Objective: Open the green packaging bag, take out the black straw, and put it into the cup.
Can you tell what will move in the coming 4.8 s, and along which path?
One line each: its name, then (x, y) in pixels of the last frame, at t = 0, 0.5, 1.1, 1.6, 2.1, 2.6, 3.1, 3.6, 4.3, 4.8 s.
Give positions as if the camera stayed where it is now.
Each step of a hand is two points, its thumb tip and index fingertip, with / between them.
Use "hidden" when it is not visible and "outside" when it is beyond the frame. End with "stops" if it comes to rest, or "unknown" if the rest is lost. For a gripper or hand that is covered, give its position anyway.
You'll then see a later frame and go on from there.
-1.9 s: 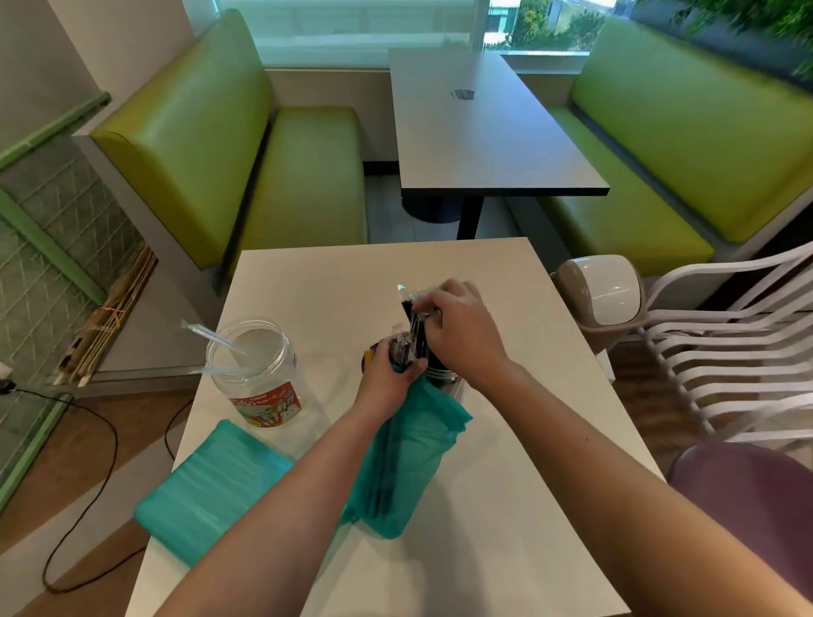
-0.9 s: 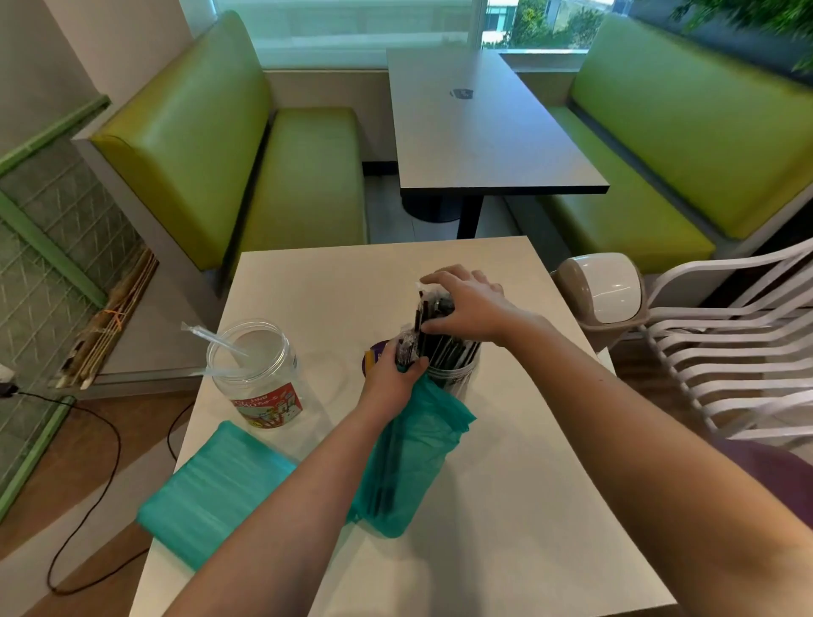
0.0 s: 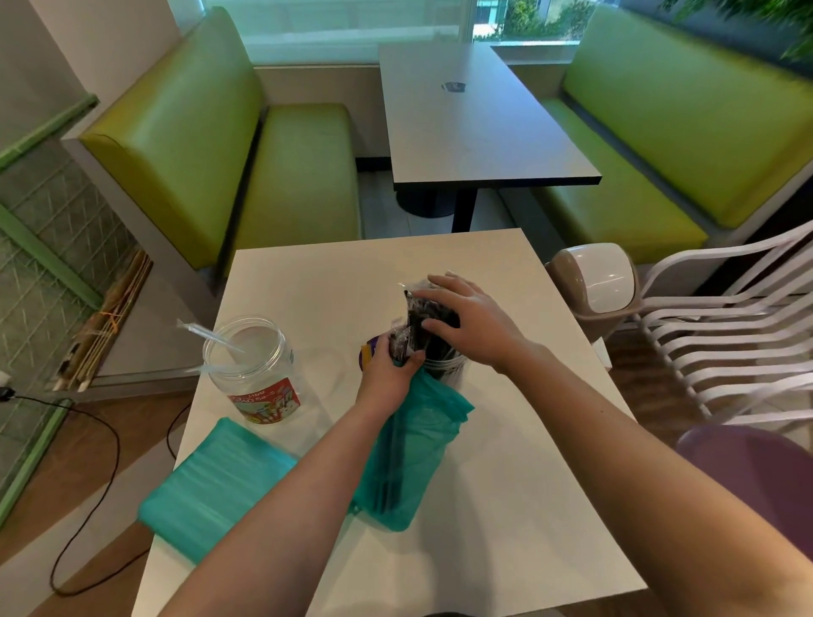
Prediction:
thin green plastic bag: (406, 449) (398, 440) (388, 454) (391, 456) (395, 447) (405, 456) stops
bunch of wrapped black straws: hidden hidden hidden (396, 399) (426, 340) (466, 276) (484, 272) (456, 314) hidden hidden
left hand: (421, 349)/(403, 331) (404, 345)/(386, 351) (404, 360)/(405, 351) (395, 365)/(398, 358) (392, 350)/(380, 347) (422, 347)/(400, 321) stops
right hand: (428, 320)/(415, 288) (435, 346)/(430, 329) (395, 401)/(390, 376) (392, 384)/(394, 368) (415, 330)/(420, 334) (458, 244)/(463, 236) (483, 247)/(488, 243) (449, 312)/(462, 308) (433, 342)/(437, 286) (459, 309)/(451, 283)

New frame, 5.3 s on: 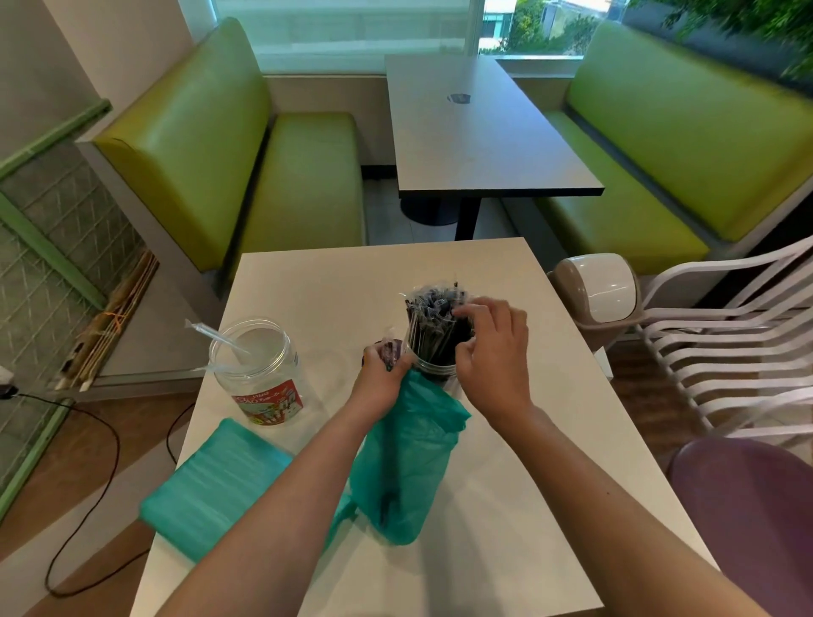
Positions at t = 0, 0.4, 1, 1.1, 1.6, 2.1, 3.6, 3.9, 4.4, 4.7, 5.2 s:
thin green plastic bag: (406, 458) (395, 450) (391, 467) (391, 469) (399, 469) (409, 442) (410, 450) (409, 451) (410, 450) (412, 449) (407, 440)
bunch of wrapped black straws: hidden (388, 425) (399, 423) (401, 423) (419, 360) (455, 314) (439, 323) (432, 325) hidden hidden hidden
left hand: (408, 351)/(388, 345) (396, 351)/(398, 355) (399, 365)/(400, 357) (395, 367)/(396, 356) (412, 421)/(403, 370) (414, 364)/(414, 361) (412, 365)/(413, 343) (416, 360)/(413, 353) (416, 360)/(415, 349) (419, 357)/(414, 350) (417, 354)/(408, 349)
right hand: (470, 344)/(460, 310) (415, 377)/(404, 370) (388, 397)/(389, 386) (391, 389)/(392, 383) (409, 365)/(411, 357) (446, 299)/(443, 294) (412, 331)/(443, 305) (426, 329)/(427, 298) (439, 310)/(434, 287) (442, 304)/(439, 289) (445, 346)/(441, 333)

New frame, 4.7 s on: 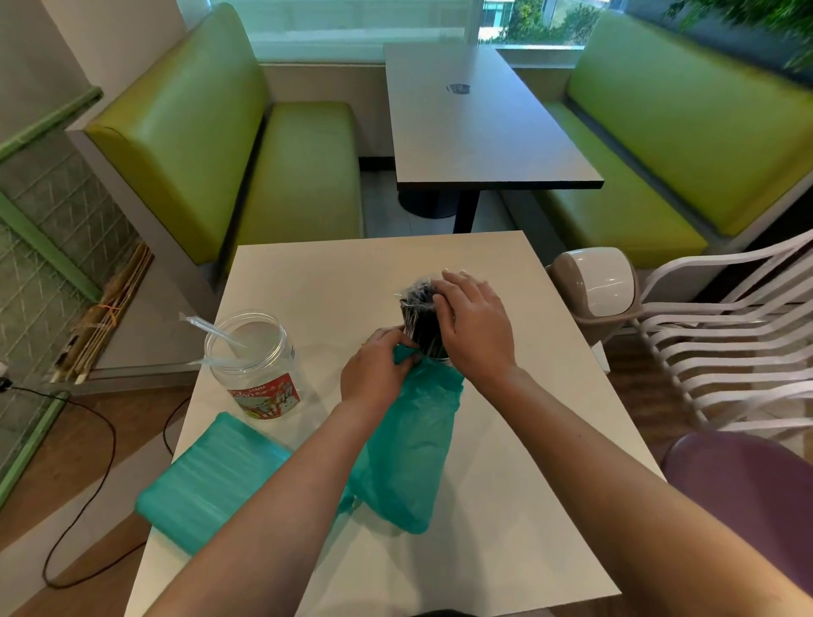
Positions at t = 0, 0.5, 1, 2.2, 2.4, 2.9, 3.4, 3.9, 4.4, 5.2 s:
thin green plastic bag: (410, 443) (405, 434) (397, 448) (407, 445) (405, 443) (407, 440) (421, 439) (453, 432) (462, 466) (483, 474)
left hand: (418, 351)/(413, 344) (415, 348)/(407, 343) (422, 368)/(413, 351) (406, 426)/(391, 418) (403, 419)/(391, 412) (395, 434)/(384, 417) (402, 437)/(390, 420) (446, 429)/(429, 405) (421, 419)/(441, 414) (456, 456)/(445, 421)
right hand: (441, 297)/(438, 282) (444, 340)/(440, 327) (412, 393)/(416, 377) (489, 382)/(489, 373) (468, 385)/(473, 370) (514, 387)/(516, 385) (495, 387)/(497, 377) (457, 447)/(455, 429) (526, 423)/(490, 422) (496, 458)/(484, 435)

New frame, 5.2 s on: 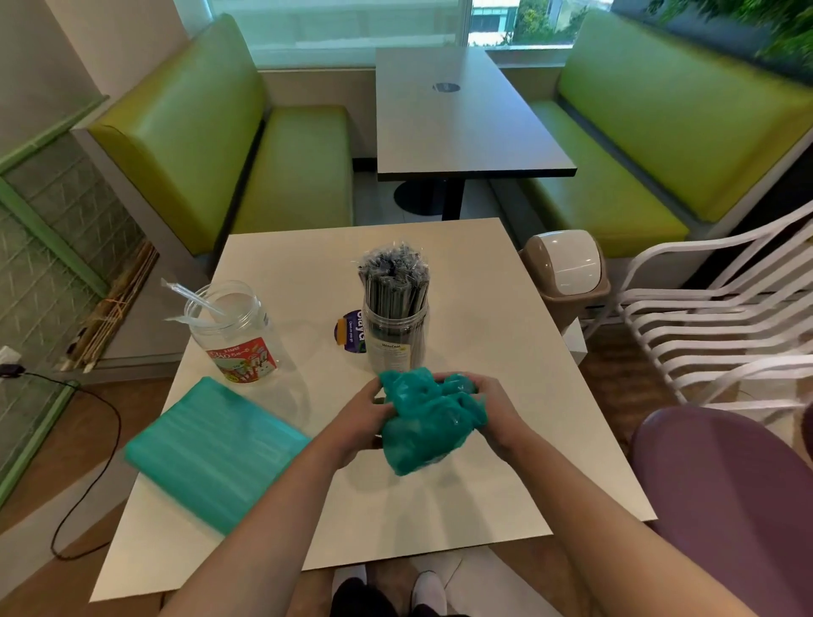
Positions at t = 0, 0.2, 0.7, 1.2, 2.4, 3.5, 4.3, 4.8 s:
thin green plastic bag: (427, 417) (419, 420) (419, 421) (404, 415) (439, 400) (579, 300) (567, 277) hidden
left hand: (404, 402)/(398, 375) (395, 388)/(400, 379) (412, 380)/(411, 388) (392, 410)/(392, 391) (435, 384)/(427, 369) (571, 291)/(566, 289) (557, 272)/(541, 249) (555, 277)/(544, 264)
right hand: (436, 400)/(427, 382) (432, 397)/(421, 390) (455, 414)/(429, 399) (410, 394)/(417, 376) (453, 401)/(448, 385) (583, 301)/(583, 289) (578, 277)/(574, 269) (567, 284)/(561, 283)

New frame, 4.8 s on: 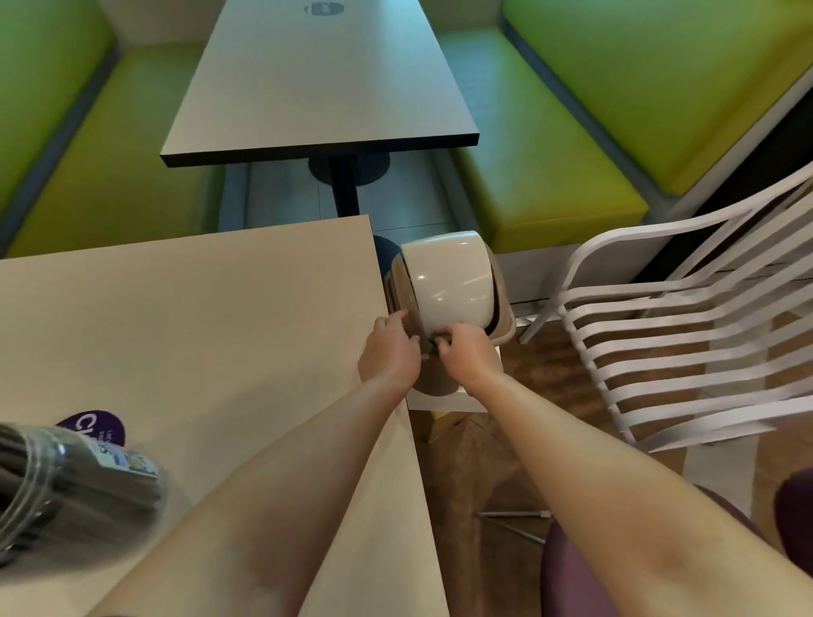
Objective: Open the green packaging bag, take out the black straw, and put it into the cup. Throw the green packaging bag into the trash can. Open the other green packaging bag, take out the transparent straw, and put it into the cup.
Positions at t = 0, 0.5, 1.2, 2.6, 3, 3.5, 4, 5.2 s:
full green straw packet: (3, 614) (3, 614) (3, 614) (64, 602) (29, 600) (8, 553) (13, 529) (42, 538)
left hand: (415, 331)/(403, 306) (320, 441)/(330, 436) outside outside outside outside outside outside
right hand: (438, 337)/(435, 331) (353, 446)/(348, 435) outside outside outside outside outside outside

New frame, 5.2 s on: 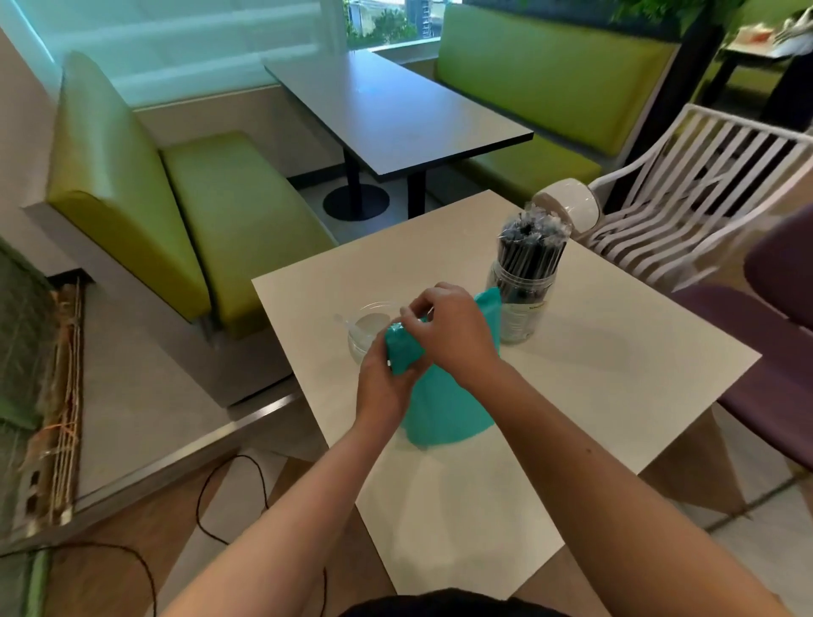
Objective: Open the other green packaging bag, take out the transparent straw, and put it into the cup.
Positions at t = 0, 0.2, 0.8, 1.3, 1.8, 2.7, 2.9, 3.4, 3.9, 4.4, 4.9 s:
full green straw packet: (445, 379) (445, 372) (481, 365) (480, 372) (478, 372) (534, 375) (540, 378) (525, 323) (503, 340) (499, 340) (507, 358)
left hand: (429, 355)/(407, 322) (428, 350)/(402, 317) (476, 308)/(469, 296) (495, 301)/(483, 304) (456, 273)/(454, 279) (407, 262)/(410, 268) (389, 243)/(392, 251) (497, 315)/(489, 317) (494, 345)/(460, 321) (463, 341)/(448, 324) (491, 380)/(473, 354)
right hand: (405, 305)/(411, 312) (456, 292)/(461, 271) (515, 302)/(498, 299) (517, 306)/(502, 303) (472, 355)/(480, 303) (529, 340)/(545, 310) (531, 333)/(547, 308) (513, 276)/(543, 259) (497, 239)/(506, 251) (494, 311)/(489, 301) (491, 280)/(494, 268)

